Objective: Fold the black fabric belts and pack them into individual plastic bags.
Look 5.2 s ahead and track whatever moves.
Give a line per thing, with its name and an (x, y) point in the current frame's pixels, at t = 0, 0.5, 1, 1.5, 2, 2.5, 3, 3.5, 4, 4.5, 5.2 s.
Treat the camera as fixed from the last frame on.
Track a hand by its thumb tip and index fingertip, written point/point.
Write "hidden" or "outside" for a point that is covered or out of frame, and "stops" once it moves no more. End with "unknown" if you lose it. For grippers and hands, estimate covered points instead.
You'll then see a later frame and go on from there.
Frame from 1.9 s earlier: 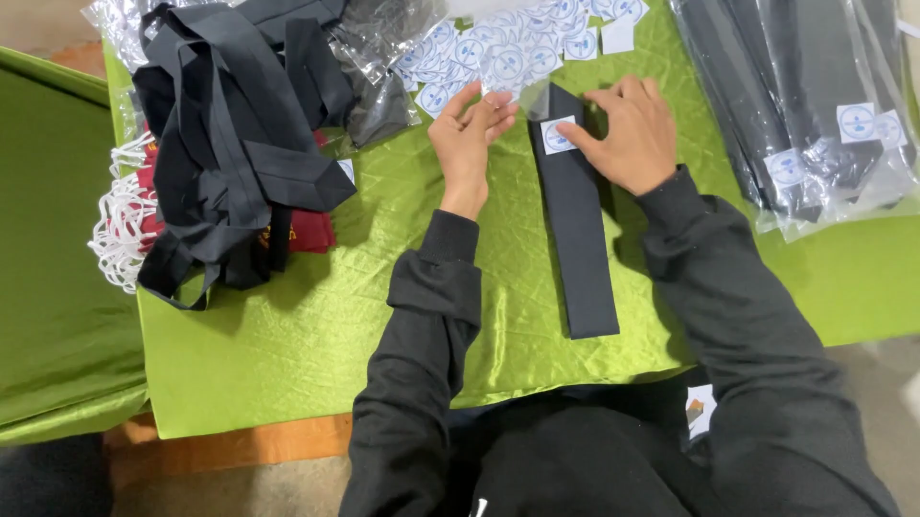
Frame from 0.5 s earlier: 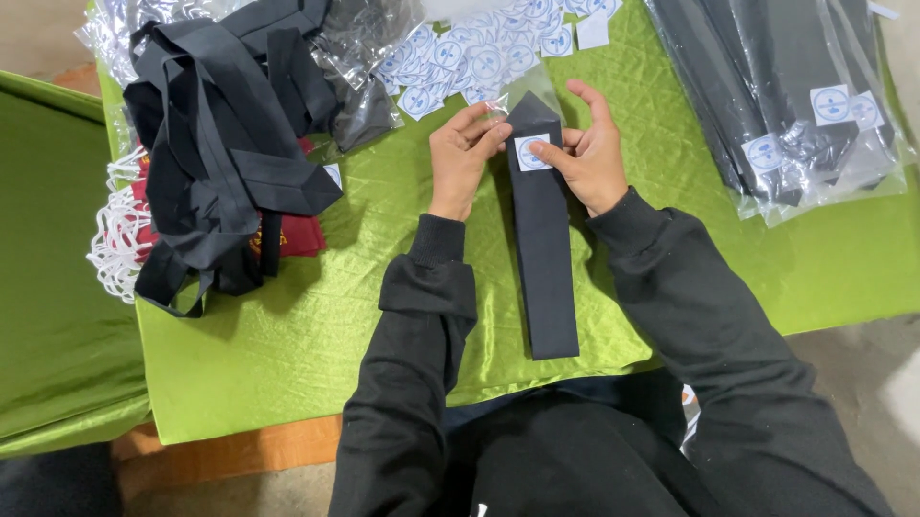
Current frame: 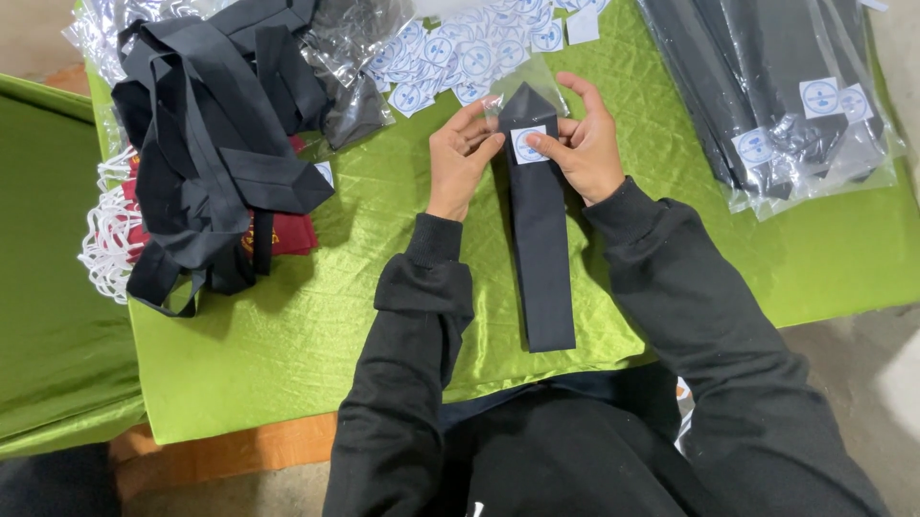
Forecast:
clear plastic sleeve bag: (512, 69) (514, 74) (509, 76) (518, 73) (512, 82) (502, 82) (505, 80) (491, 81) (513, 79) (507, 80) (494, 63)
white label with blue logo: (530, 145) (530, 146) (534, 143) (536, 144) (535, 143) (537, 142) (540, 137) (537, 141) (533, 147) (520, 151) (517, 132)
left hand: (504, 134)/(494, 97) (497, 129)/(496, 106) (504, 137)/(499, 106) (508, 141)/(507, 115) (509, 135)/(506, 117) (492, 126)/(501, 114) (502, 142)/(510, 124) (508, 149)/(520, 148) (494, 161)/(506, 110) (513, 137)/(508, 112) (504, 130)/(498, 103)
right hand: (527, 136)/(557, 77) (529, 138)/(554, 83) (529, 134)/(559, 80) (531, 135)/(561, 81) (530, 134)/(536, 111) (535, 134)/(554, 87) (537, 130)/(566, 78) (532, 131)/(571, 76) (528, 137)/(537, 108) (515, 146)/(538, 103) (520, 149)/(547, 116)

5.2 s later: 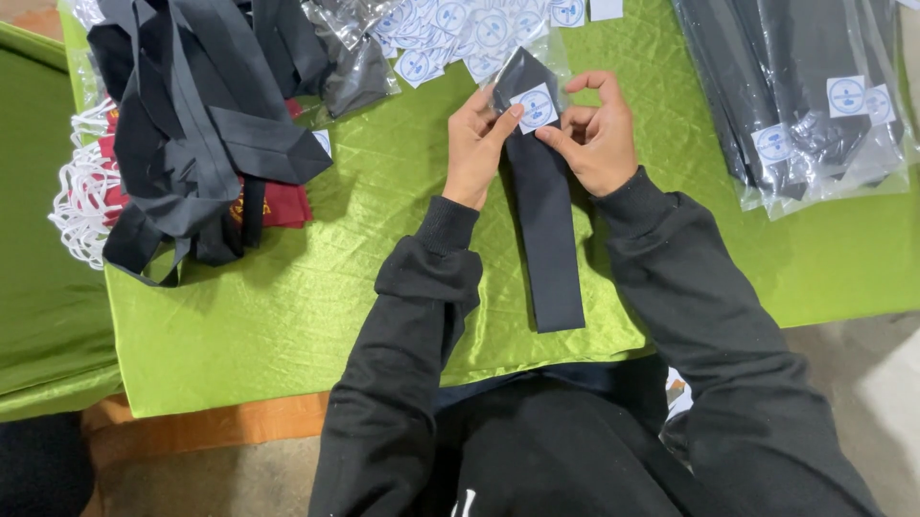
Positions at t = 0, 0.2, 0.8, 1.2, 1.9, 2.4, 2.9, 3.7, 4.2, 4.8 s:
folded black fabric tie: (545, 194) (551, 187) (551, 187) (550, 190) (544, 196) (545, 189) (549, 187) (546, 187) (545, 150) (538, 127)
clear plastic sleeve bag: (517, 32) (514, 32) (519, 37) (495, 35) (507, 41) (513, 45) (525, 45) (518, 48) (525, 56) (524, 61)
white label with blue logo: (535, 109) (540, 98) (541, 99) (537, 104) (522, 106) (528, 100) (538, 100) (527, 100) (528, 57) (522, 37)
left hand: (522, 105)/(516, 76) (516, 105)/(502, 73) (520, 104)/(528, 89) (487, 92)/(503, 77) (500, 95)/(507, 96) (499, 98)/(488, 77) (505, 104)/(496, 89) (492, 107)/(483, 92) (494, 110)/(487, 93) (495, 106)/(494, 86)
right hand: (537, 127)/(568, 93) (544, 117)/(586, 72) (544, 117)/(586, 103) (546, 122)/(581, 138) (531, 139)/(570, 150) (534, 131)/(566, 124) (526, 125)/(561, 111) (546, 136)/(571, 65) (546, 130)/(579, 56) (548, 150)/(579, 54)

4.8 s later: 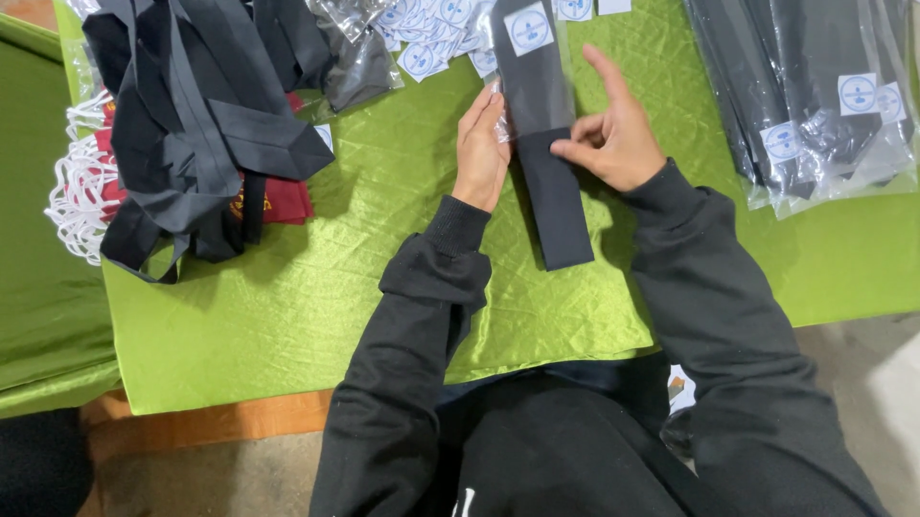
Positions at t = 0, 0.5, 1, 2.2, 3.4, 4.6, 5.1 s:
folded black fabric tie: (542, 122) (539, 91) (534, 71) (537, 41) (512, 104) (505, 98) (492, 104)
clear plastic sleeve bag: (529, 55) (533, 55) (529, 56) (534, 41) (519, 101) (509, 96) (498, 104)
white label with blue logo: (528, 29) (533, 6) hidden hidden (606, 94) (609, 111) (588, 136)
left hand: (499, 100)/(498, 80) (505, 99)/(515, 78) (498, 97)/(506, 77) (512, 106)/(520, 82) (411, 112)/(386, 69) (388, 101)/(348, 62) (366, 92)/(337, 59)
right hand: (553, 145)/(586, 48) (549, 139)/(586, 46) (543, 156)/(570, 59) (549, 147)/(583, 50) (648, 52)/(649, 61) (636, 78)/(636, 60) (612, 100)/(612, 86)

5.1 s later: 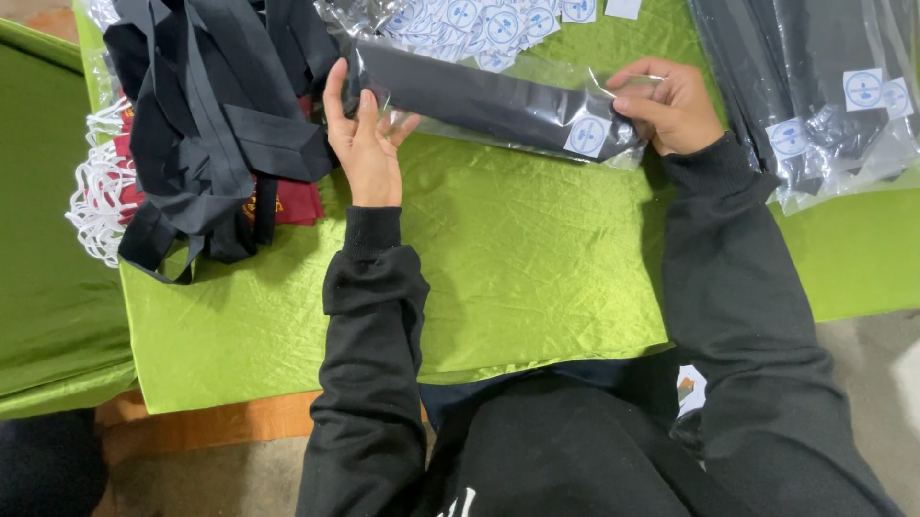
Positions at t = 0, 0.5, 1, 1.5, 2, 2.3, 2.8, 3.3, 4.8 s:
folded black fabric tie: (492, 105) (489, 145) (513, 111) (508, 118) (519, 112) (515, 115) (509, 114) (504, 120) (529, 130)
clear plastic sleeve bag: (497, 105) (492, 145) (520, 109) (515, 115) (524, 109) (522, 112) (514, 111) (511, 119) (535, 129)
white label with blue logo: (586, 135) (564, 201) (600, 106) (595, 98) (596, 95) (594, 97) (590, 91) (582, 108) (619, 119)
left hand: (368, 95)/(339, 62) (374, 96)/(374, 78) (398, 106)/(378, 82) (402, 114)/(362, 95) (518, 148)/(511, 100) (510, 155)/(507, 103) (510, 147)/(496, 100) (501, 156)/(493, 109) (414, 138)/(390, 117)
right hand: (610, 99)/(610, 85) (581, 166)/(561, 128) (627, 93)/(660, 18) (638, 63)/(654, 29) (481, 123)/(461, 75) (473, 125)/(460, 84) (507, 114)/(498, 73) (623, 67)/(629, 28) (675, 45)/(637, 46)

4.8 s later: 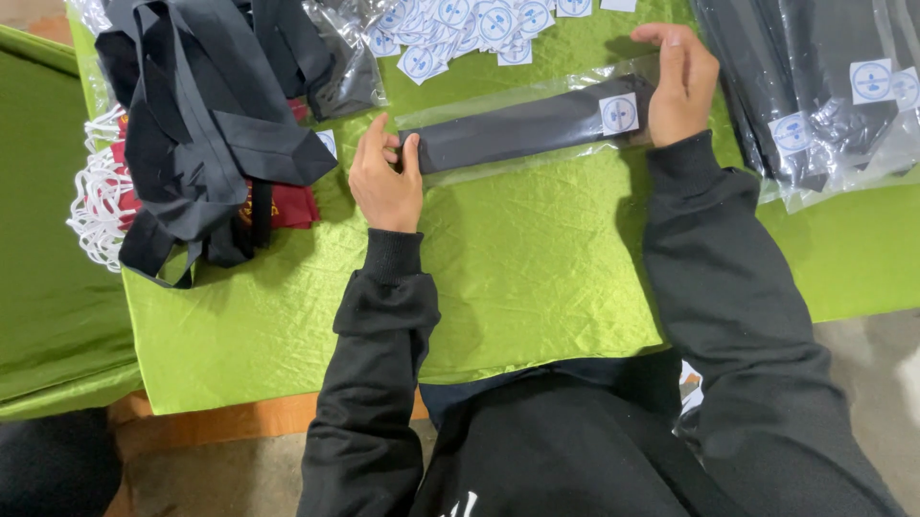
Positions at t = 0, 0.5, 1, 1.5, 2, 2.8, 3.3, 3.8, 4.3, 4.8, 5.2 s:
left hand: (409, 136)/(384, 115) (416, 134)/(394, 111) (405, 127)/(400, 111) (385, 128)/(379, 109) (422, 138)/(397, 106) (498, 182)/(513, 119) (526, 161)/(516, 112) (505, 167)/(513, 122) (523, 162)/(506, 112) (519, 166)/(479, 103) (426, 135)/(398, 101)
right hand: (676, 35)/(637, 37) (659, 87)/(654, 37) (641, 75)/(663, 79) (690, 70)/(661, 59) (618, 88)/(625, 65) (489, 149)/(473, 108) (556, 120)/(568, 73) (489, 166)/(467, 122) (538, 140)/(535, 102) (610, 113)/(626, 64) (657, 86)/(649, 51)

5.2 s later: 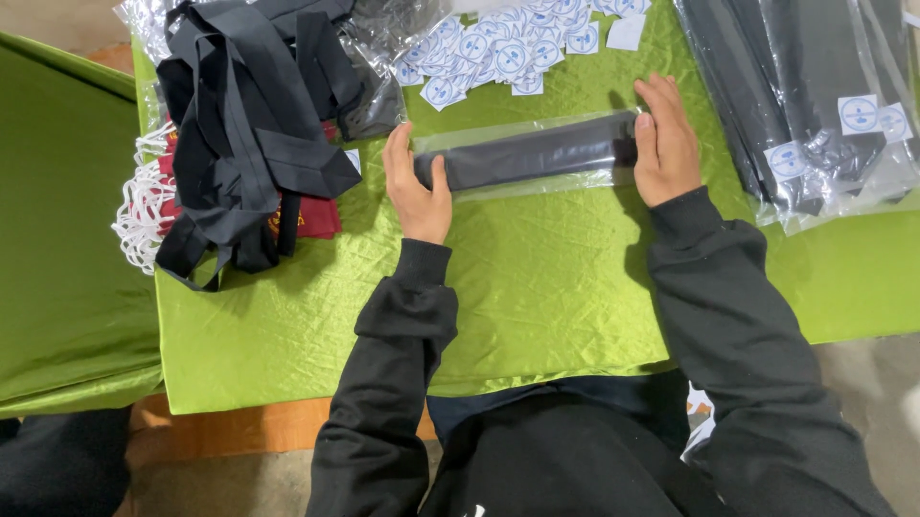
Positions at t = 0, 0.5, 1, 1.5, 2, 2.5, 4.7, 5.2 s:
folded black fabric tie: (535, 154) (539, 152) (542, 153) (543, 154) (546, 154) (548, 153) hidden (876, 78)
clear plastic sleeve bag: (539, 155) (543, 154) (547, 155) (547, 155) (550, 156) (552, 154) hidden (875, 83)
left hand: (434, 156)/(409, 124) (416, 154)/(403, 122) (420, 159)/(410, 144) (421, 164)/(410, 141) (422, 169)/(410, 146) (425, 166)/(413, 148) (423, 138)/(448, 145) (431, 140)/(451, 145)
right hand: (645, 115)/(638, 84) (654, 117)/(640, 92) (676, 113)/(656, 93) (647, 117)/(642, 104) (437, 219)/(429, 168) (460, 205)/(454, 166) unknown

